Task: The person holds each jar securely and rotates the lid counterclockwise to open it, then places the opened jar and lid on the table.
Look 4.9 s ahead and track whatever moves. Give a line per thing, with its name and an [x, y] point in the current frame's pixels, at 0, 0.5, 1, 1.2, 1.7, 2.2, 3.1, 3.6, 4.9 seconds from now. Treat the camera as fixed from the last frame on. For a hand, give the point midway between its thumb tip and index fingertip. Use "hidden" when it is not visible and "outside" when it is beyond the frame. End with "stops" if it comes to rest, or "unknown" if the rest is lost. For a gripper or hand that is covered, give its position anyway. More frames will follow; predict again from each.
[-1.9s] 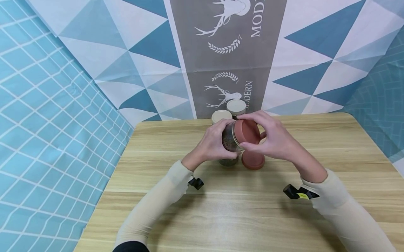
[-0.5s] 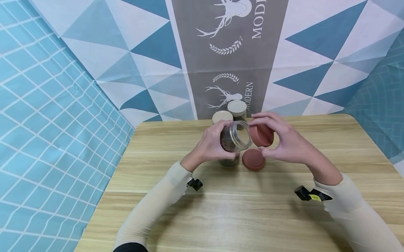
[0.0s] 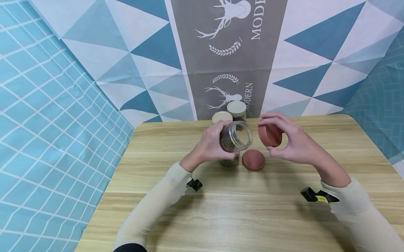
glass jar of brown beans: [236, 137] [235, 136] [235, 137] [235, 137] [235, 137] [235, 136] [235, 137] [236, 137] [228, 134]
red lid: [270, 134] [279, 134] [279, 136] [279, 138] [278, 143] [275, 150] [273, 158] stops
right hand: [262, 137] [271, 136] [270, 140] [270, 142] [271, 146] [268, 154] [267, 163] stops

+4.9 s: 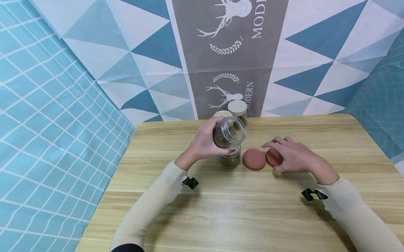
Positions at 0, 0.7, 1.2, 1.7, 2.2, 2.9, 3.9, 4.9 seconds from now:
glass jar of brown beans: [229, 133] [209, 135] [204, 134] [199, 133] [198, 136] [201, 146] [204, 153] [205, 154]
left hand: [227, 135] [208, 136] [202, 134] [200, 133] [199, 136] [202, 147] [204, 155] [203, 152]

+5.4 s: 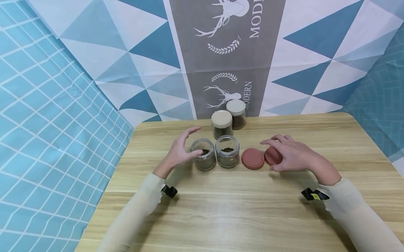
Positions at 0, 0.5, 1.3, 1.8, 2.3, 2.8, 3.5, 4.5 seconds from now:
right hand: [263, 158] [263, 157] [261, 145] [259, 128] [244, 124] [229, 119] [214, 117] [206, 119]

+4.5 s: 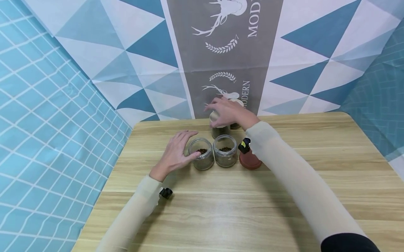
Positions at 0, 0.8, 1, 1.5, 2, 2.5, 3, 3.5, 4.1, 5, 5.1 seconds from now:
glass jar of dark tea leaves: [220, 131] [219, 131] [219, 131] [219, 131] [219, 131] [219, 130] [218, 125] [216, 119] [214, 116] [209, 112] [209, 112]
beige lid: [217, 117] [216, 119] [216, 119] [216, 119] [215, 120] [215, 118] [215, 112] [215, 105] [218, 106] stops
right hand: [204, 118] [206, 124] [207, 123] [207, 124] [207, 124] [207, 122] [206, 116] [207, 109] [209, 108] stops

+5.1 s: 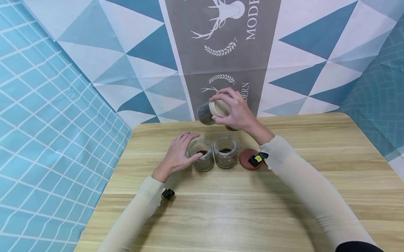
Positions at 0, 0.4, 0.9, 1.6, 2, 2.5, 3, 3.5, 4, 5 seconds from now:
glass jar of dark tea leaves: [208, 113] [209, 115] [214, 120] [221, 129] [225, 130] [225, 131] [225, 130] [224, 132] [222, 133] [224, 137]
beige lid: [219, 108] [223, 110] [231, 117] [240, 127] [246, 129] [245, 129] [246, 130] [245, 130] [243, 132] [239, 135]
left hand: [197, 144] [197, 144] [197, 144] [196, 145] [196, 145] [197, 139] [201, 136] [207, 133] [219, 135] [227, 136]
right hand: [209, 108] [212, 110] [220, 117] [231, 128] [236, 131] [236, 132] [237, 132] [236, 133] [234, 135] [229, 138]

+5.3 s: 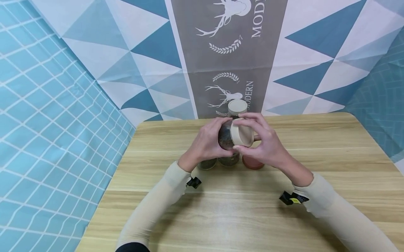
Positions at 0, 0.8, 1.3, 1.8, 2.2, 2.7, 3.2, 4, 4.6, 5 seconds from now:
right hand: [232, 135] [235, 130] [234, 132] [235, 139] [237, 137] [242, 126] [236, 128] [233, 132] [237, 142] [237, 140]

